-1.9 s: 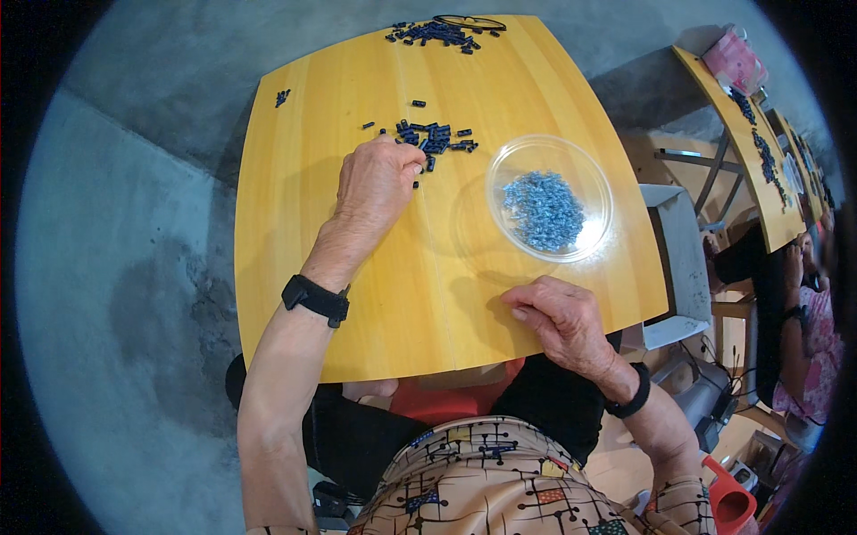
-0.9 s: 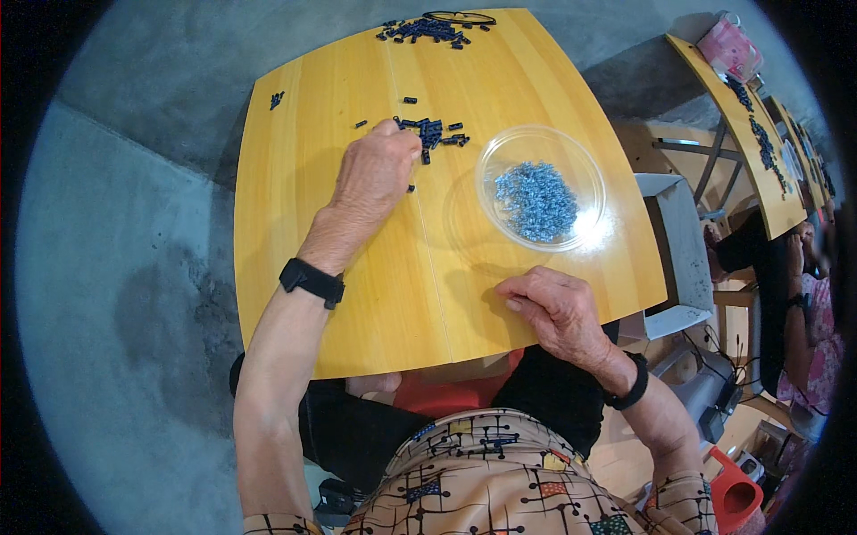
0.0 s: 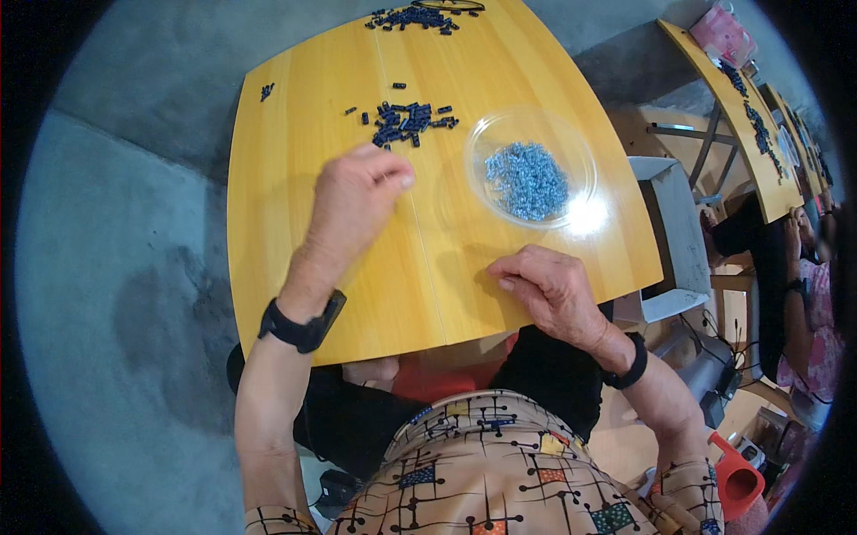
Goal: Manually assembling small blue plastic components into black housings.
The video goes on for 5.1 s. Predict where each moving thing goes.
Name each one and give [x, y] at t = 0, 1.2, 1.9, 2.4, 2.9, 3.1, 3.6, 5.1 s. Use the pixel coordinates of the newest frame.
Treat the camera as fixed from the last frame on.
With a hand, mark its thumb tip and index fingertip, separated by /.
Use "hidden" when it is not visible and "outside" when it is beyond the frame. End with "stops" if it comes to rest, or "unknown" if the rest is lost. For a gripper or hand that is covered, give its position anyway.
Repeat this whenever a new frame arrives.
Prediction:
dark blue-black plastic housing: hidden hidden [402, 191] [399, 198] hidden hidden hidden [425, 368]
small dark plastic plug: hidden hidden [411, 191] [429, 196] [425, 195] [424, 194] [409, 214] [454, 366]
left hand: [404, 182]/[403, 177] [398, 206]/[398, 196] [403, 200]/[403, 179] [422, 214]/[400, 195] [431, 199]/[421, 190] [424, 203]/[420, 191] [412, 225]/[406, 220] [412, 370]/[430, 349]
right hand: [509, 283]/[504, 274] [508, 274]/[503, 266] [510, 270]/[505, 261] [509, 272]/[505, 263] [506, 283]/[503, 273] [509, 279]/[506, 269] [507, 273]/[502, 260] [467, 365]/[451, 348]

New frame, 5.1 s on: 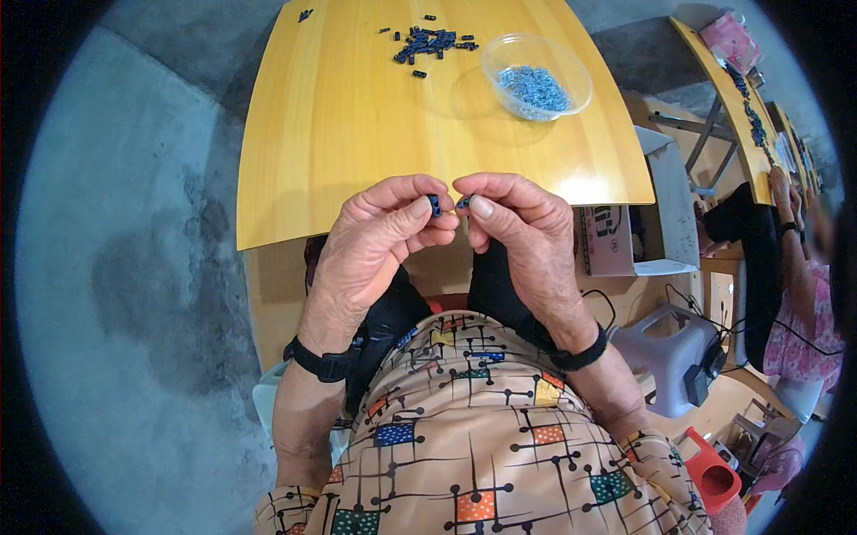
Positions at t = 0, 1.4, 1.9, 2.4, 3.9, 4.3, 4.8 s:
dark blue-black plastic housing: [434, 205] [432, 216] [432, 212] [432, 168] [439, 170] [428, 165] [453, 164]
small dark plastic plug: [463, 203] [447, 216] [453, 208] hidden [465, 120] stops
tiny light blue spring-like component: hidden hidden hidden hidden hidden [540, 65] [535, 117]
left hand: [421, 202]/[441, 188] [429, 222]/[429, 207] [427, 216]/[426, 204] [423, 170]/[425, 162] [430, 172]/[430, 165] [424, 167]/[427, 162] [442, 162]/[447, 153]
right hand: [476, 204]/[461, 188] [460, 215]/[451, 205] [467, 207]/[457, 195] [474, 140]/[474, 138] [515, 93]/[516, 92] [546, 59]/[541, 66] [553, 108]/[534, 109]

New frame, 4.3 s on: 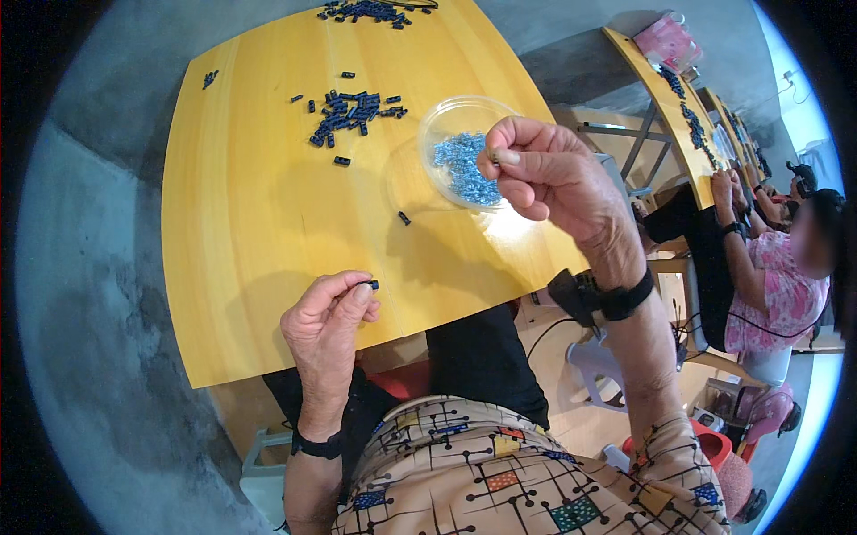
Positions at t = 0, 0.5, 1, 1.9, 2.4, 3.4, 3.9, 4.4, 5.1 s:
dark blue-black plastic housing: [371, 285] [407, 313] [424, 334] [407, 335] [404, 338] [406, 332] [407, 330] [416, 328] [429, 335]
tiny light blue spring-like component: [494, 156] [497, 247] [450, 333] [428, 328] [422, 339] [433, 334] [438, 332] [430, 335] [439, 338]
left hand: [368, 289]/[369, 280] [395, 316]/[398, 298] [411, 340]/[416, 313] [398, 344]/[400, 318] [384, 347]/[396, 323] [409, 341]/[418, 324] [394, 333]/[405, 317] [395, 333]/[403, 317] [411, 343]/[416, 323]
right hand: [502, 150]/[494, 156] [517, 233]/[495, 236] [469, 315]/[440, 313] [442, 328]/[426, 313] [435, 340]/[423, 325] [437, 353]/[431, 340] [448, 335]/[439, 320] [441, 340]/[432, 325] [447, 342]/[442, 329]

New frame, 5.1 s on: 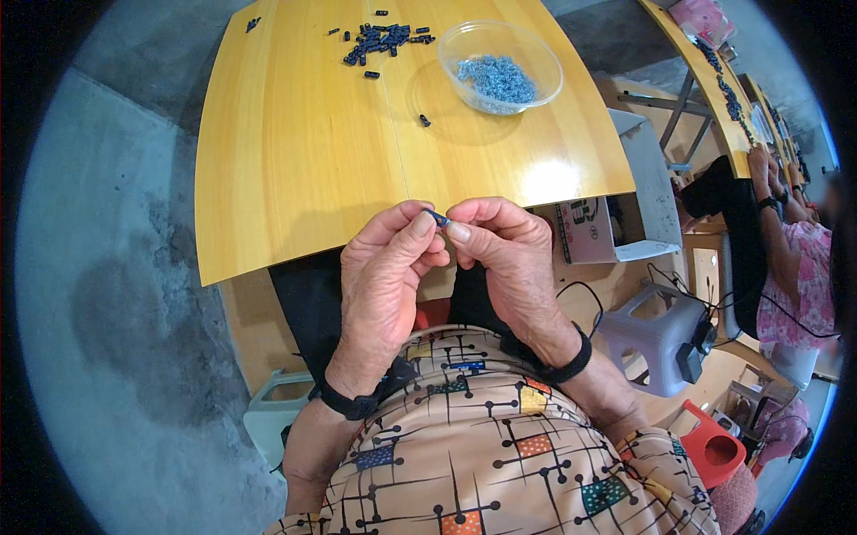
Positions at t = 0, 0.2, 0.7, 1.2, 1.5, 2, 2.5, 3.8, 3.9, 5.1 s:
dark blue-black plastic housing: [437, 218] [438, 219] [437, 218] [436, 224] [439, 227] [438, 224] [440, 224] [456, 239] [456, 239] [456, 249]
left hand: [417, 221]/[425, 206] [418, 220]/[426, 206] [422, 220]/[425, 206] [425, 226]/[427, 213] [427, 229]/[428, 214] [429, 229]/[429, 213] [429, 227]/[431, 211] [438, 234]/[443, 222] [440, 235]/[443, 223] [451, 248]/[451, 235]
right hand: [455, 228]/[452, 215] [456, 228]/[454, 218] [457, 232]/[457, 217] [453, 236]/[453, 218] [454, 241]/[459, 207] [454, 240]/[462, 227] [458, 235]/[467, 226] [462, 248]/[474, 235] [461, 250]/[474, 236] [467, 250]/[463, 236]

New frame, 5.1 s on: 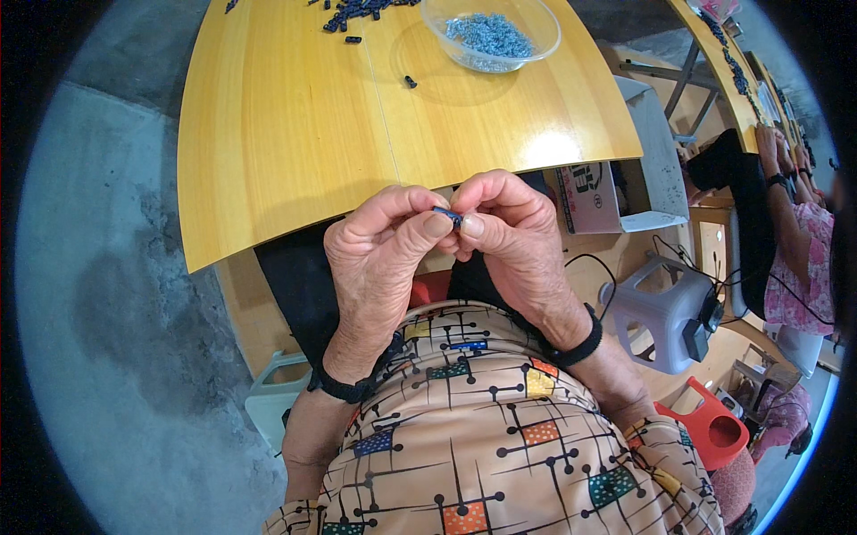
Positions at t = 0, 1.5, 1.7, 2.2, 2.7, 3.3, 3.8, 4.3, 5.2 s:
dark blue-black plastic housing: [449, 217] [373, 161] [364, 163] [340, 164] [379, 193] [410, 230] [423, 263] [434, 275] [462, 295]
small dark plastic plug: [410, 82] [410, 82] [410, 82] [395, 112] [394, 203] [425, 244] [445, 287] [457, 299] [479, 325]
left hand: [443, 216]/[443, 202] [353, 160]/[368, 154] [344, 162]/[357, 153] [316, 161]/[329, 151] [347, 186]/[362, 173] [384, 219]/[394, 202] [414, 265]/[413, 238] [424, 285]/[429, 247] [455, 322]/[479, 265]
right hand: [462, 217]/[457, 203] [442, 118]/[442, 90] [427, 101]/[436, 84] [407, 115]/[419, 111] [410, 207]/[413, 190] [438, 248]/[439, 227] [454, 290]/[472, 276] [463, 304]/[480, 280] [468, 359]/[452, 269]

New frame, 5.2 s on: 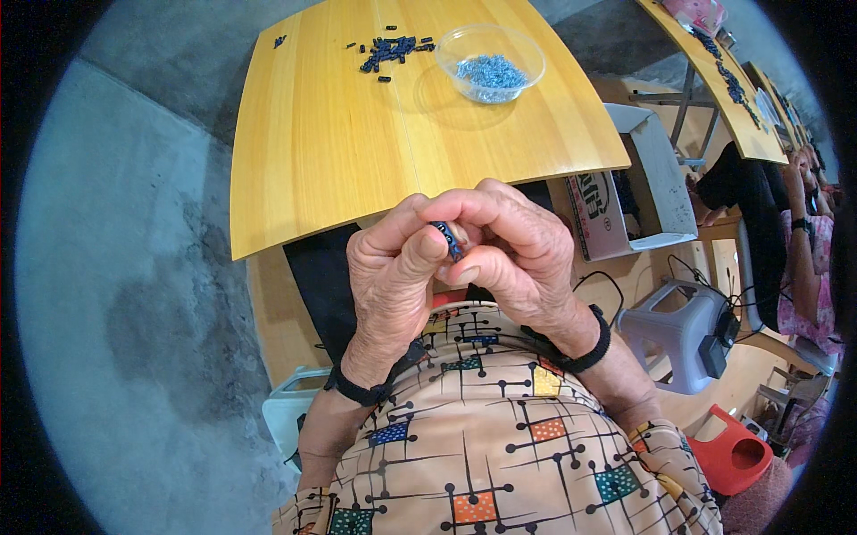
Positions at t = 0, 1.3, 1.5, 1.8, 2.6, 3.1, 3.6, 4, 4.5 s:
dark blue-black plastic housing: [443, 233] [459, 214] [460, 218] [458, 218] [461, 223] [466, 237] [472, 252] [481, 264] [476, 281]
small dark plastic plug: [454, 251] [465, 237] [468, 240] [466, 242] [469, 247] [475, 262] [480, 275] [489, 288] [485, 296]
left hand: [435, 244]/[460, 221] [445, 225]/[470, 200] [444, 231]/[470, 202] [442, 234]/[467, 208] [445, 234]/[470, 216] [448, 248]/[473, 220] [456, 261]/[477, 234] [464, 273]/[481, 259] [461, 293]/[475, 280]
right hand: [447, 282]/[436, 215] [445, 263]/[445, 194] [449, 266]/[448, 199] [446, 268]/[445, 200] [450, 274]/[448, 207] [452, 300]/[442, 218] [463, 306]/[455, 240] [461, 323]/[449, 259] [458, 340]/[449, 277]

